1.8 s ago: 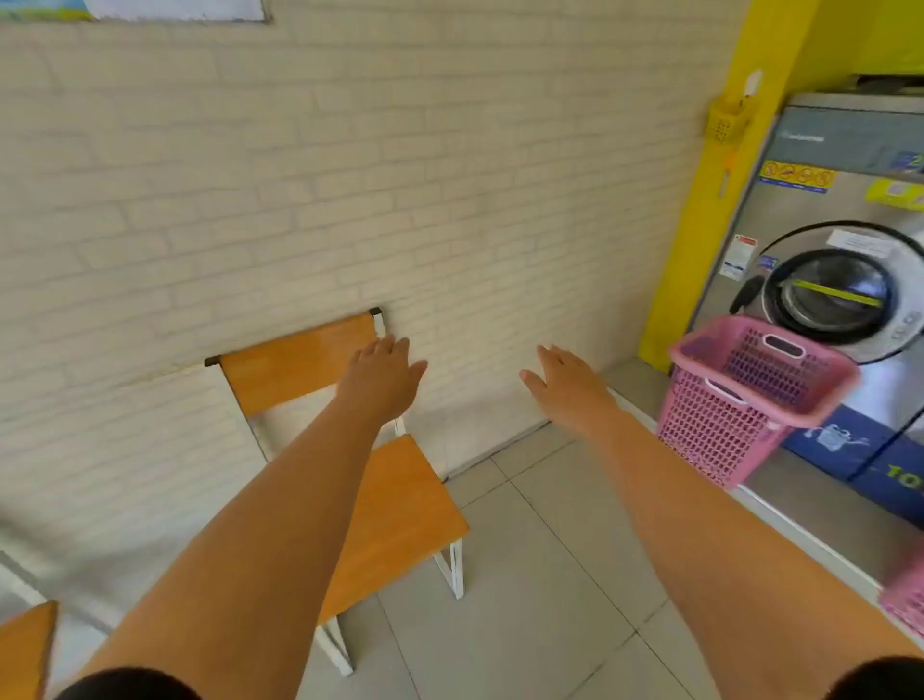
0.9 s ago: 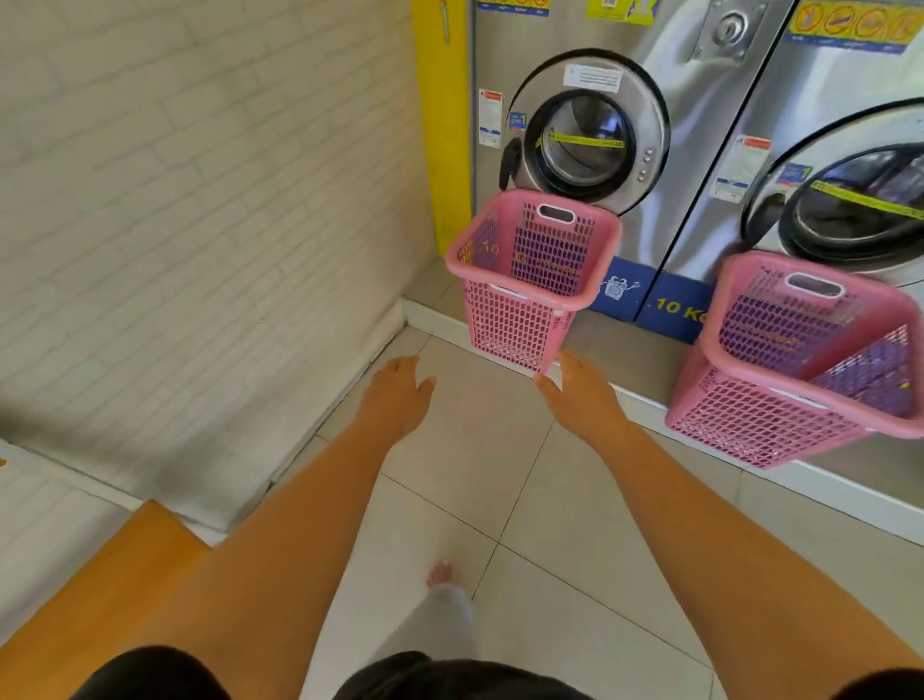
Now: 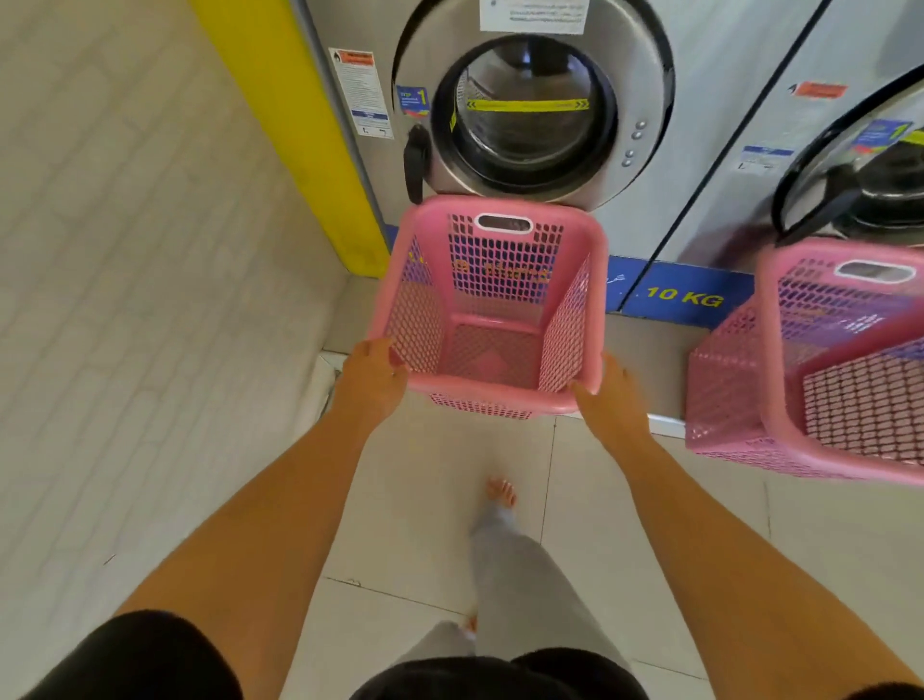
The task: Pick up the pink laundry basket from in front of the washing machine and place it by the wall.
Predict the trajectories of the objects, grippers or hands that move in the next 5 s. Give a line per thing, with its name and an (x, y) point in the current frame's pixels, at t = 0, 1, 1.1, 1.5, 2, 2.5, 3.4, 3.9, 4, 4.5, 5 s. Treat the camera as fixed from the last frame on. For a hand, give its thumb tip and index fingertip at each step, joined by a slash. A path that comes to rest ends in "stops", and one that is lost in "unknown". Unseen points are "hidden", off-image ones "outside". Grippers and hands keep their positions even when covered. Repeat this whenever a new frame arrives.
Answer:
pink laundry basket: (491, 307) (492, 332) (493, 332) (491, 349) (456, 373) (418, 474) (299, 663) (302, 641) (303, 639) (304, 630) (273, 625)
left hand: (401, 368)/(391, 341) (408, 293)/(409, 266) (406, 294)/(408, 268) (391, 303)/(398, 275) (334, 370)/(330, 336) (271, 587)/(251, 542) outside outside outside outside outside
right hand: (575, 388)/(596, 366) (577, 321)/(586, 281) (580, 322)/(585, 281) (580, 332)/(585, 292) (555, 339)/(546, 294) (492, 407)/(461, 365) (288, 617)/(243, 598) (286, 592)/(246, 586) (290, 589)/(250, 584) (284, 586)/(246, 578) (274, 646)/(249, 617)

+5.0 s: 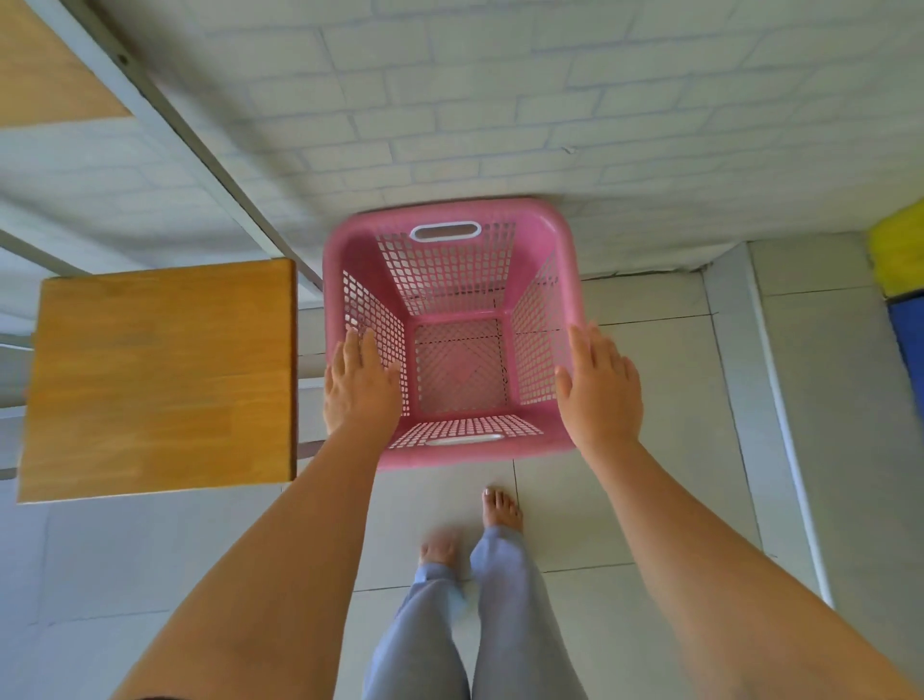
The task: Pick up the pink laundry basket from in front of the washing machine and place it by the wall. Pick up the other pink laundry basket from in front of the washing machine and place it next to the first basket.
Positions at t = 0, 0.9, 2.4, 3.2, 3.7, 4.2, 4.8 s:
pink laundry basket: outside outside outside outside outside outside (821, 677)
left hand: (394, 361)/(365, 327) (700, 654)/(684, 580) outside outside outside outside outside
right hand: (564, 370)/(579, 330) outside outside outside outside outside outside

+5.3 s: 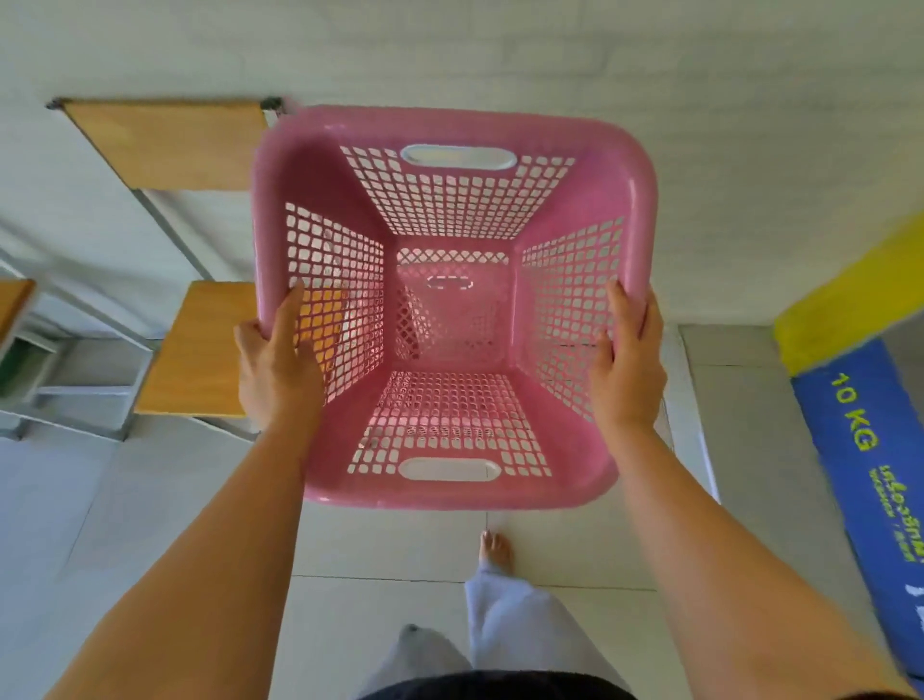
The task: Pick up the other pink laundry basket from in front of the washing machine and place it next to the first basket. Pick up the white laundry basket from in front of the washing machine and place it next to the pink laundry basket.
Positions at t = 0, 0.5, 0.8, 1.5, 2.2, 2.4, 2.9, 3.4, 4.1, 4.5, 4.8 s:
pink laundry basket: (455, 306) (444, 312) (445, 331) (449, 360) (448, 349) stops
left hand: (300, 346)/(293, 290) (331, 306)/(332, 263) (349, 313)/(353, 280) (374, 340)/(370, 313) (404, 326)/(395, 308) (405, 335)/(400, 313) (495, 435)/(508, 403) outside outside unknown
right hand: (607, 337)/(612, 282) (550, 297)/(548, 261) (533, 311)/(533, 279) (520, 346)/(523, 316) (535, 338)/(555, 320) (544, 366)/(568, 344) (628, 573)/(669, 563) outside unknown

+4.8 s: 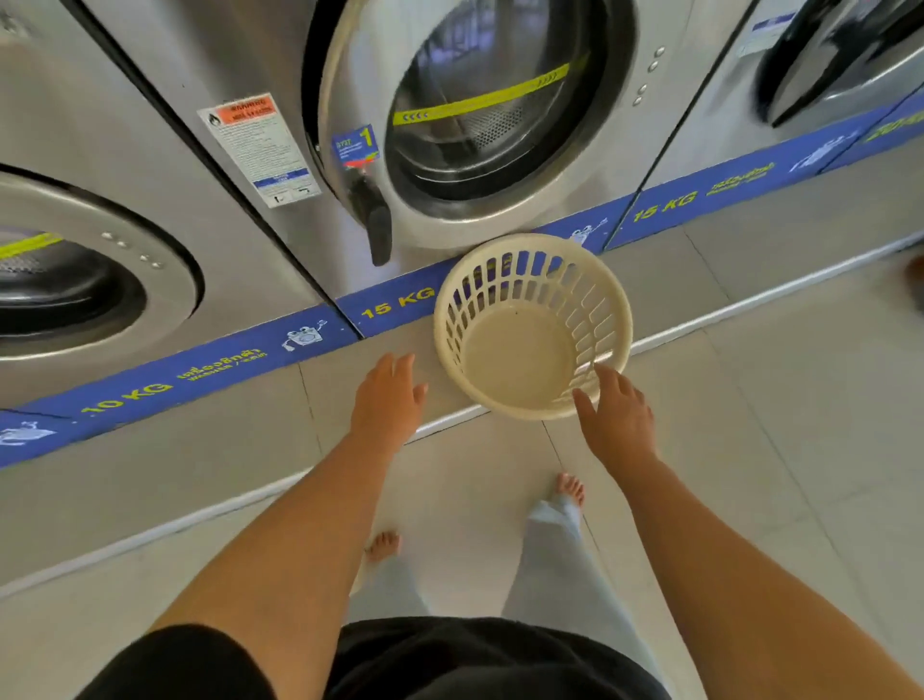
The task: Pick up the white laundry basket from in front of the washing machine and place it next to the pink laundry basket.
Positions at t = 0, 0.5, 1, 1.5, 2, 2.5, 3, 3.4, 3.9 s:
round white laundry basket: (531, 328) (531, 328) (523, 335) (521, 345) (475, 405) (301, 529) outside outside outside
left hand: (421, 381)/(405, 352) (479, 345)/(456, 332) (467, 351)/(447, 336) (454, 365)/(443, 342) (383, 458)/(368, 431) outside/(125, 682) outside outside outside
right hand: (578, 389)/(594, 367) (619, 322)/(631, 300) (598, 304)/(598, 279) (609, 316)/(598, 289) (565, 351)/(541, 323) (378, 437)/(331, 404) (119, 571)/(26, 576) outside outside

